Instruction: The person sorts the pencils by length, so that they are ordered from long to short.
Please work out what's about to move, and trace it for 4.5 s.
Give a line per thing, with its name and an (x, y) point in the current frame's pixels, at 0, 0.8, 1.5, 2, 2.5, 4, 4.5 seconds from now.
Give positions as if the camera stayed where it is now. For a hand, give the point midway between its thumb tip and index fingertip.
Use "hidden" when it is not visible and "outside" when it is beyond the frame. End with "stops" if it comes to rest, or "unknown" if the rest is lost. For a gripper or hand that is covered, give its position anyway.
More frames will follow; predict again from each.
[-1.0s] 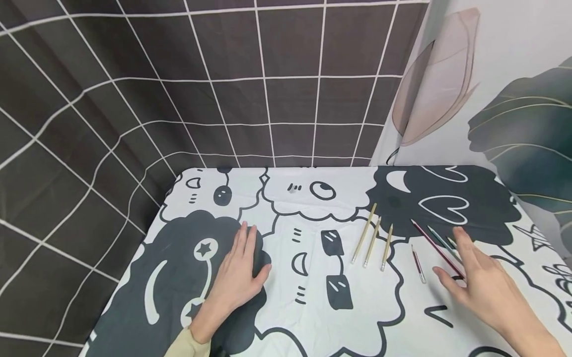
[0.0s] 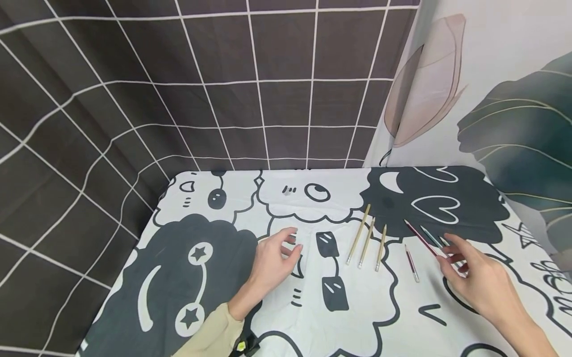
left hand: (302, 240) (330, 235) (348, 232) (354, 233) (357, 233) (361, 238) (361, 240)

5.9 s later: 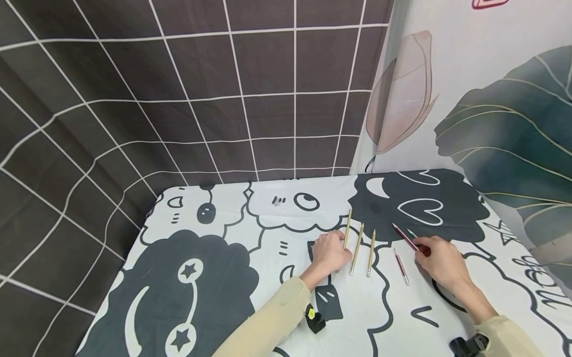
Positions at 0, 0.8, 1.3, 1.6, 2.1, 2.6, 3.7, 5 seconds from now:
long yellow pencil: (346, 239) (345, 240) (343, 240) (338, 240) (331, 239) (323, 237) (306, 241) (286, 242)
long red pencil: (417, 251) (417, 251) (416, 250) (415, 251) (408, 252) (400, 252) (369, 248) (336, 251)
left hand: (350, 246) (349, 249) (348, 248) (342, 247) (334, 246) (328, 246) (310, 248) (288, 252)
right hand: (424, 252) (423, 251) (422, 249) (420, 249) (412, 247) (404, 246) (372, 240) (340, 242)

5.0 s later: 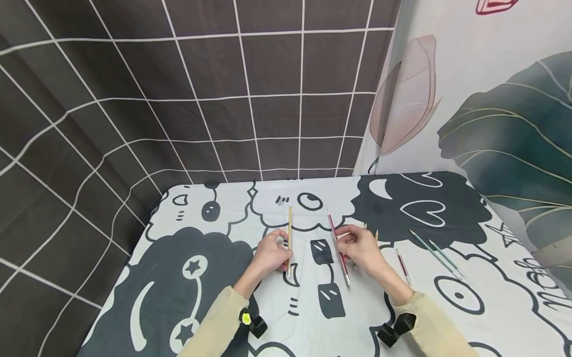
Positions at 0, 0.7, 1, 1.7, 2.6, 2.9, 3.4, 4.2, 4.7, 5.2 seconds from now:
long yellow pencil: (290, 240) (276, 243) (270, 245) stops
long red pencil: (339, 250) (324, 250) (319, 252) (310, 251) (292, 253) (286, 251) (280, 251) (276, 252) stops
left hand: (292, 250) (278, 252) (271, 252) stops
right hand: (343, 241) (328, 243) (324, 245) (316, 246) (299, 247) (293, 245) (288, 245) (283, 247) stops

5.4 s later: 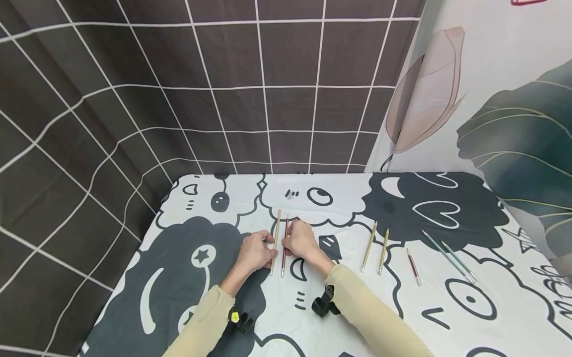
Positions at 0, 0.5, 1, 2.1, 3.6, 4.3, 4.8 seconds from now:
left hand: (278, 248) (278, 248) (278, 249) (291, 244) (320, 248) (333, 249) (339, 251)
right hand: (289, 240) (289, 241) (289, 241) (305, 236) (348, 243) (370, 249) (389, 246)

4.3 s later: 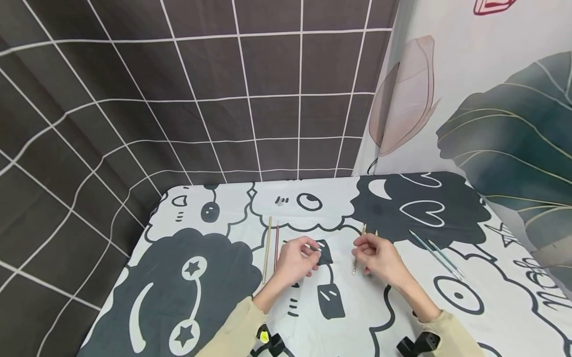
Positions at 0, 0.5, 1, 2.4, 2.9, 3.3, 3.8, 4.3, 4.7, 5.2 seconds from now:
left hand: (323, 253) (329, 254) (337, 252) (358, 253) stops
right hand: (359, 251) (378, 247) (399, 248) (434, 249) (444, 246) (446, 247) (447, 249) (446, 251) (444, 253) (442, 254)

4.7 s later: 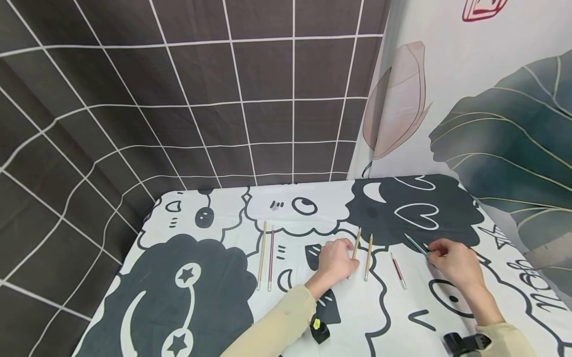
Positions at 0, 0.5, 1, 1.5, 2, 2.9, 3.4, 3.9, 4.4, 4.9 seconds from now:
medium yellow pencil: (355, 252) (354, 252) (354, 253) (353, 253) (353, 252) (350, 251) (348, 251) (336, 250) (321, 249) (312, 250)
long green pencil: (423, 252) (423, 253) (424, 254) (425, 255) (427, 257) (424, 256) (419, 257) (404, 260) (379, 258) (361, 258)
left hand: (358, 257) (357, 257) (357, 259) (356, 260) (356, 261) (355, 260) (352, 257) (340, 256) (325, 254) (316, 253)
right hand: (439, 255) (436, 256) (435, 257) (435, 259) (436, 258) (431, 256) (425, 255) (408, 252) (385, 252) (368, 249)

